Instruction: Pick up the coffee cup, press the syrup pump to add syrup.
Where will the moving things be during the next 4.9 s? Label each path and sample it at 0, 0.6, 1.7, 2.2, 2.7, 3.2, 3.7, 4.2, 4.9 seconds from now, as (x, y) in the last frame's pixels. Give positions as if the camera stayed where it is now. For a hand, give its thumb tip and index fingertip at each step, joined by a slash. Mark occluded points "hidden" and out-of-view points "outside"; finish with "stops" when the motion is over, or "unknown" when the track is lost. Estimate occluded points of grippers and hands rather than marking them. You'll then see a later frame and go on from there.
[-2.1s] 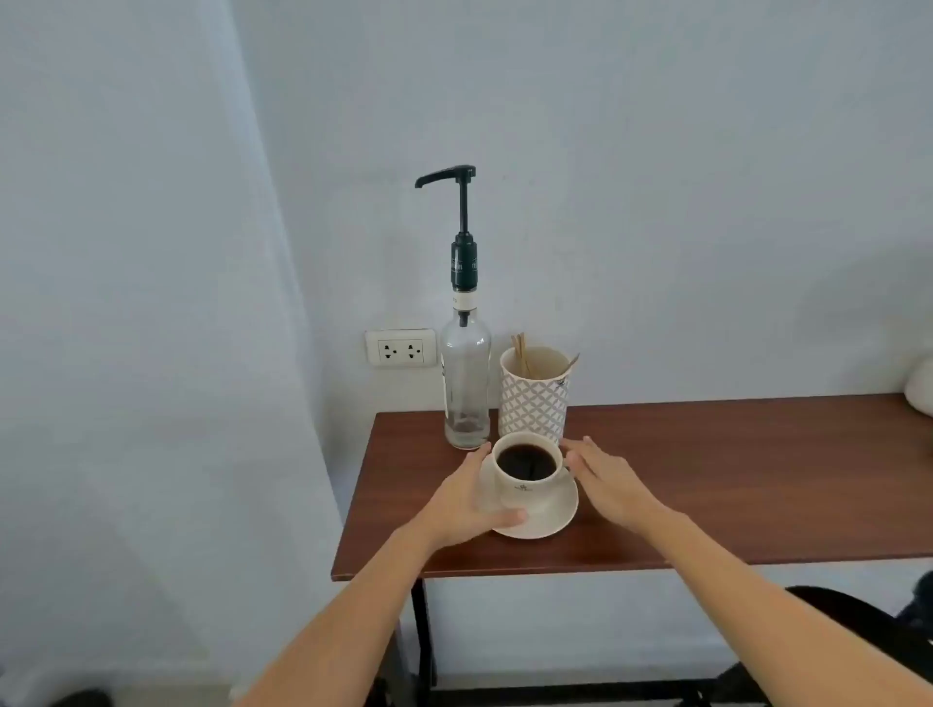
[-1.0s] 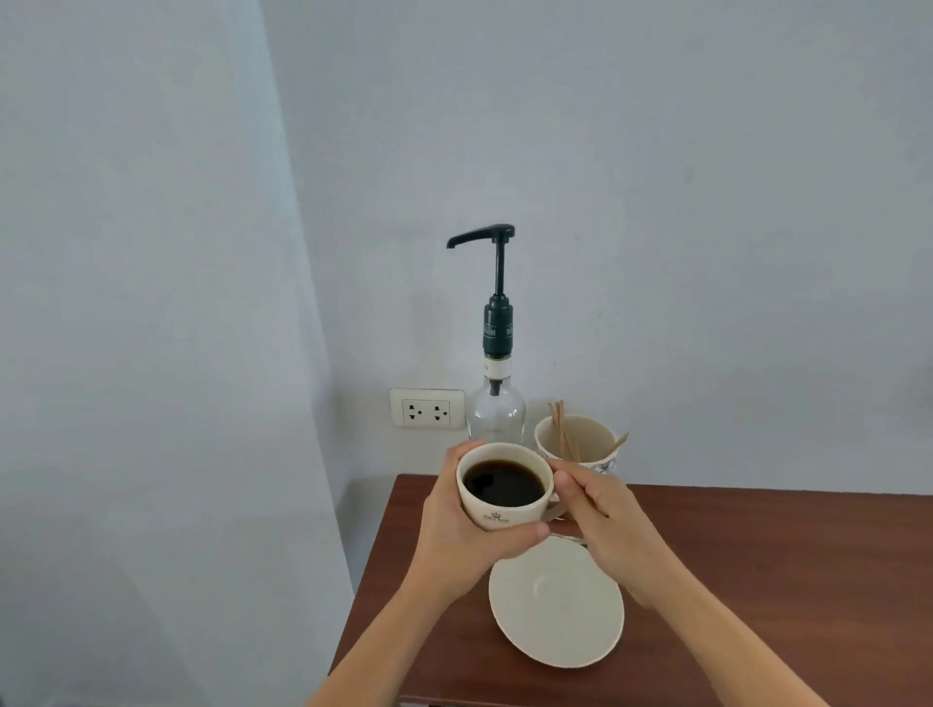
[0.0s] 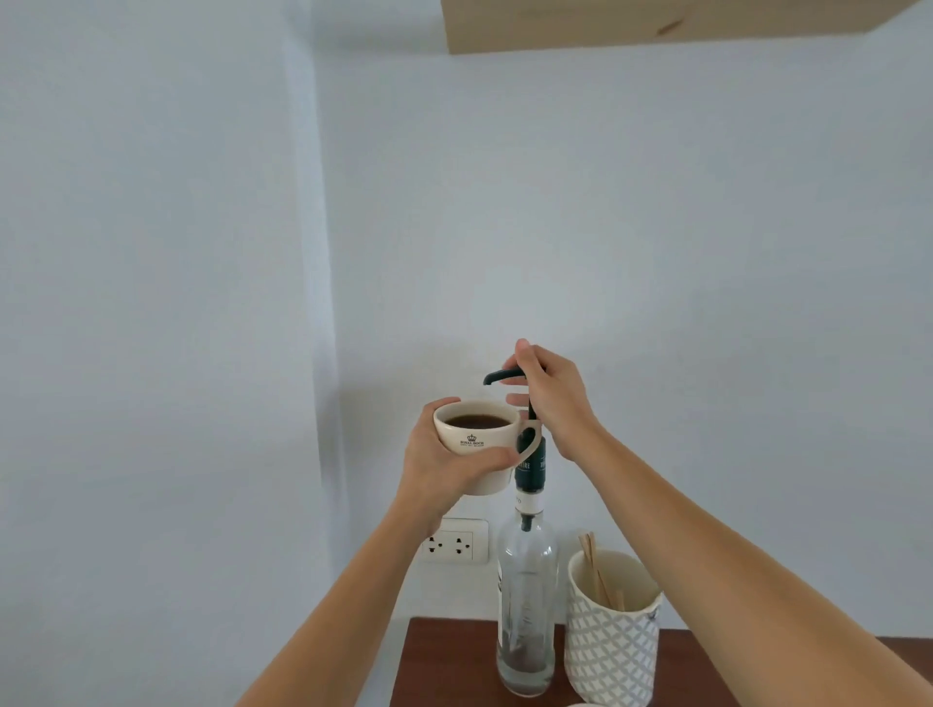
right hand: (521, 339)/(502, 371) (524, 356)/(520, 381) (530, 365)/(520, 382) (533, 367)/(521, 384) (533, 371)/(522, 387) (531, 356)/(521, 378) (531, 363)/(519, 380) stops

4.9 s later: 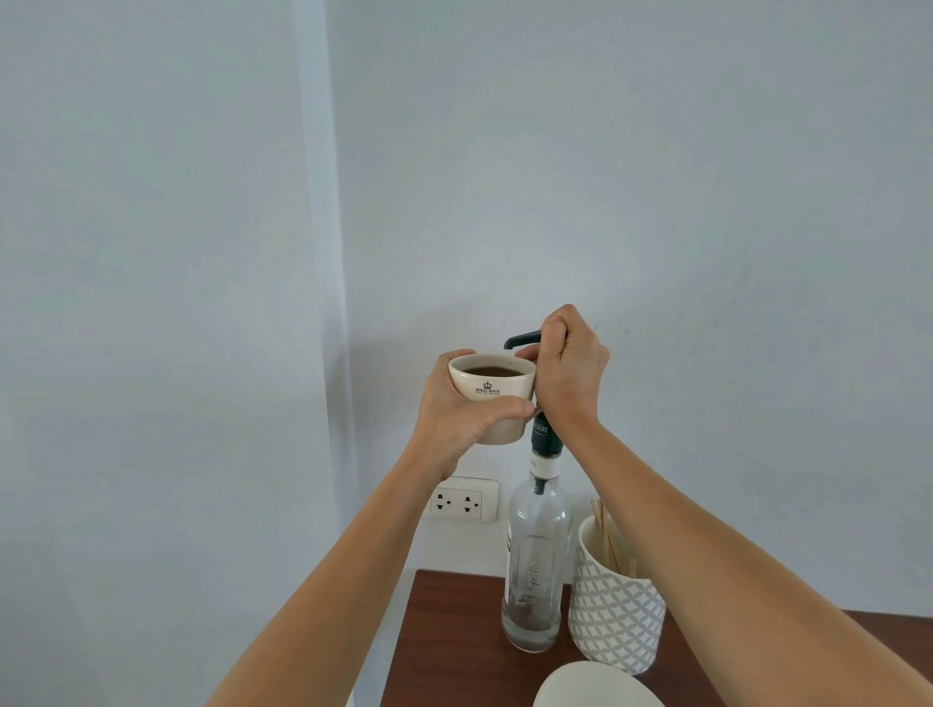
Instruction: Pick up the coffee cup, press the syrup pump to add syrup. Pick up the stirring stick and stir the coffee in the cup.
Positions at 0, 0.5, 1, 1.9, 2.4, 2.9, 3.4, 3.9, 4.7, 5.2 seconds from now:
white coffee cup: (493, 391) (492, 392) (492, 394) (494, 402) (530, 470) (609, 625) (618, 702) outside outside outside
wooden stirring stick: hidden hidden hidden hidden hidden (678, 559) (678, 559) (678, 559) (668, 548) (700, 507)
left hand: (533, 411)/(487, 358) (530, 413)/(487, 360) (531, 414)/(486, 361) (539, 421)/(485, 363) (587, 505)/(515, 427) (653, 686)/(587, 582) outside/(596, 651) outside/(597, 656) outside/(591, 647) outside/(593, 648)
right hand: (559, 325)/(541, 342) (558, 327)/(541, 344) (557, 328)/(540, 345) (558, 324)/(560, 339) (596, 427)/(561, 461) (667, 582)/(628, 603) (674, 674)/(646, 695) (668, 684)/(635, 702) (681, 514)/(683, 538) (752, 448)/(732, 460)

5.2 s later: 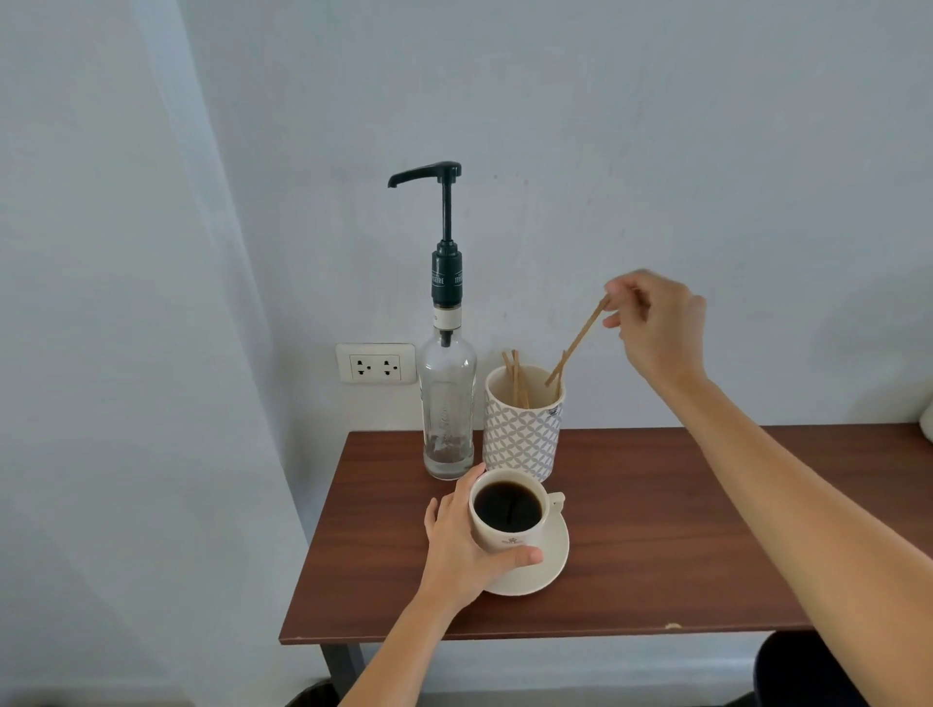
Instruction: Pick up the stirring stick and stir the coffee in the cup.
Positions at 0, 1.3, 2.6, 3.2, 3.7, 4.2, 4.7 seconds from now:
wooden stirring stick: (577, 340) (507, 471) (547, 462) (512, 454) (534, 458) (505, 470) (523, 453)
right hand: (622, 283)/(607, 296) (502, 457)/(506, 478) (541, 440)/(549, 464) (505, 442)/(510, 462) (525, 440)/(533, 461) (499, 457)/(502, 479) (517, 443)/(518, 465)

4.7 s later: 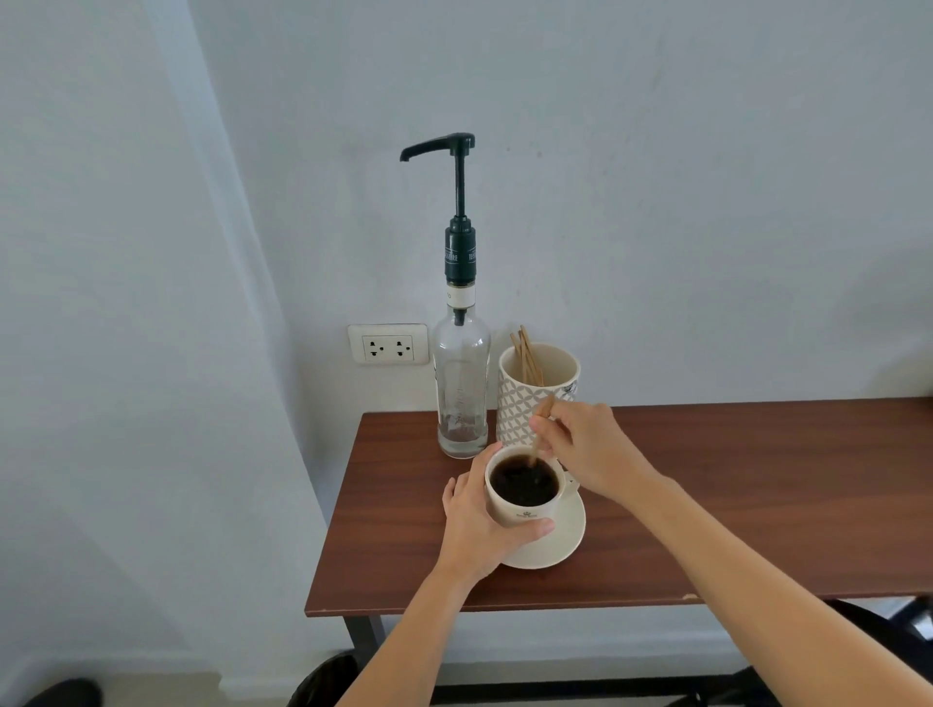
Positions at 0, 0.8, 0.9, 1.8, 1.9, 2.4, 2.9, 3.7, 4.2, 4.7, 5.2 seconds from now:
wooden stirring stick: (541, 430) (558, 438) (538, 449) (565, 432) (554, 445) (557, 446) (527, 448) (535, 430) (556, 439) (516, 439) (528, 430)
right hand: (534, 420)/(536, 441) (546, 417)/(552, 438) (532, 427)/(533, 446) (562, 412)/(560, 434) (553, 422)/(550, 443) (556, 424)/(554, 445) (521, 432)/(524, 452) (536, 412)/(535, 431) (553, 415)/(552, 435) (509, 427)/(512, 442) (523, 415)/(525, 431)

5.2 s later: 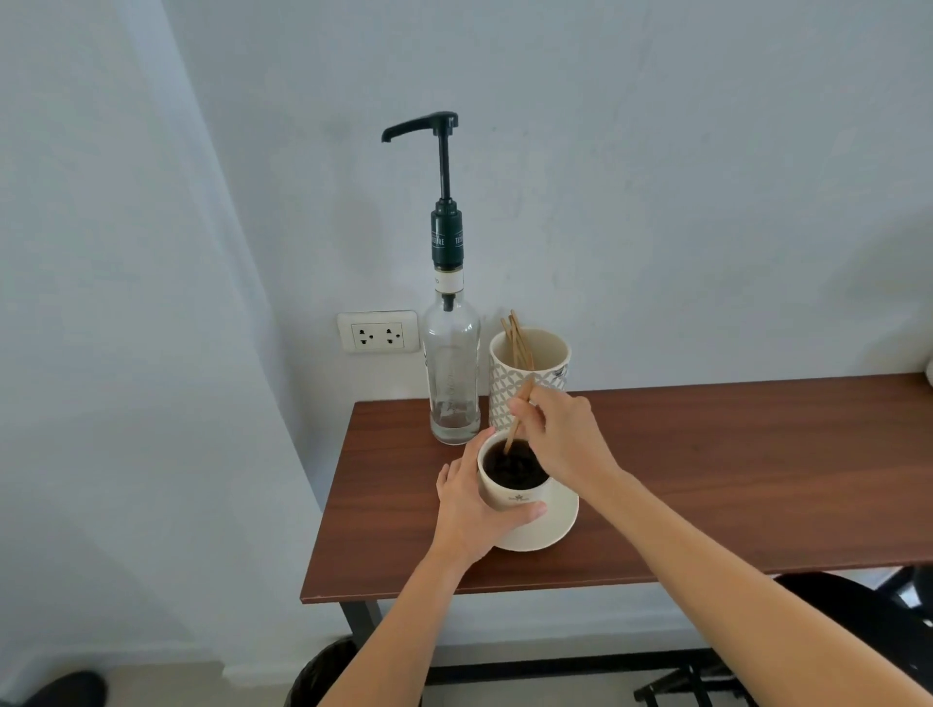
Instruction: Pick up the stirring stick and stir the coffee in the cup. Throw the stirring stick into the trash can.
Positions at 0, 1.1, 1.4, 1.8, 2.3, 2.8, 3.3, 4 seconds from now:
wooden stirring stick: (519, 414) (552, 411) (545, 417) (569, 405) (557, 383) (232, 505) hidden hidden
left hand: (545, 502)/(501, 430) (547, 504)/(504, 432) (546, 505)/(502, 430) (554, 508)/(493, 426) (362, 428)/(364, 405) (184, 470)/(166, 447) (201, 477)/(178, 450) (275, 435)/(271, 393)
right hand: (513, 399)/(516, 416) (552, 393)/(550, 411) (544, 393)/(545, 412) (573, 385)/(570, 399) (583, 363)/(573, 377) (248, 481)/(235, 497) (276, 576)/(286, 575) (320, 450)/(329, 442)

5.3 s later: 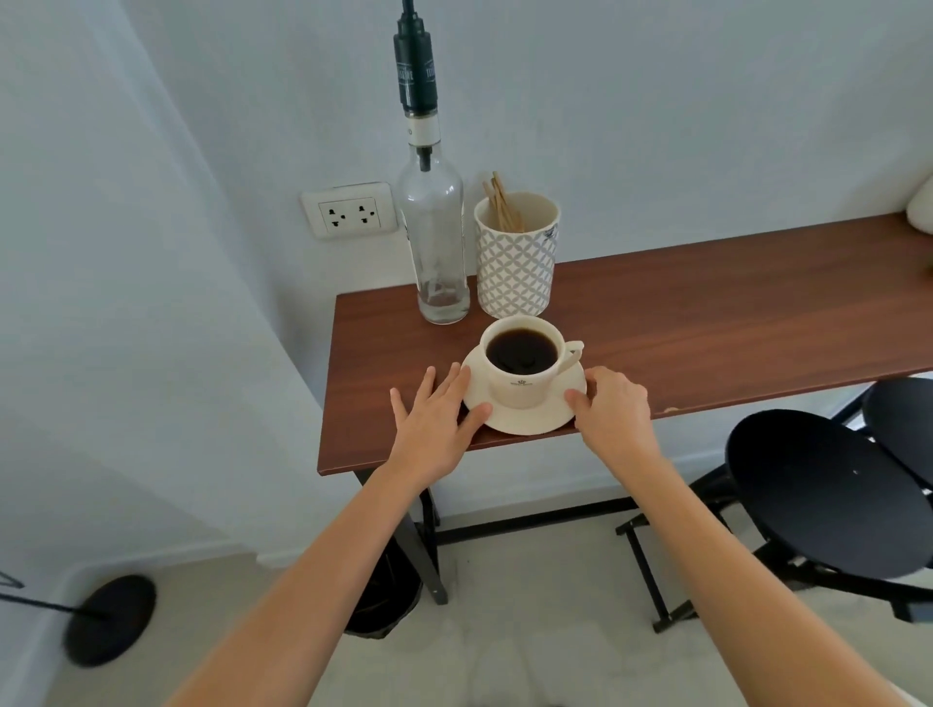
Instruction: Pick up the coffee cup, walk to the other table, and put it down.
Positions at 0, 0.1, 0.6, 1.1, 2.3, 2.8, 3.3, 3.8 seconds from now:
white coffee cup: (522, 361) (524, 366) (532, 388) (542, 431) hidden hidden hidden hidden
white saucer: (523, 391) (524, 396) (531, 419) (545, 465) hidden hidden hidden hidden
left hand: (487, 397)/(464, 358) (488, 401)/(467, 361) (489, 423)/(474, 379) (507, 488)/(462, 431) unknown
right hand: (572, 389)/(577, 387) (577, 396)/(578, 388) (558, 439)/(578, 391) (587, 481)/(592, 419) unknown

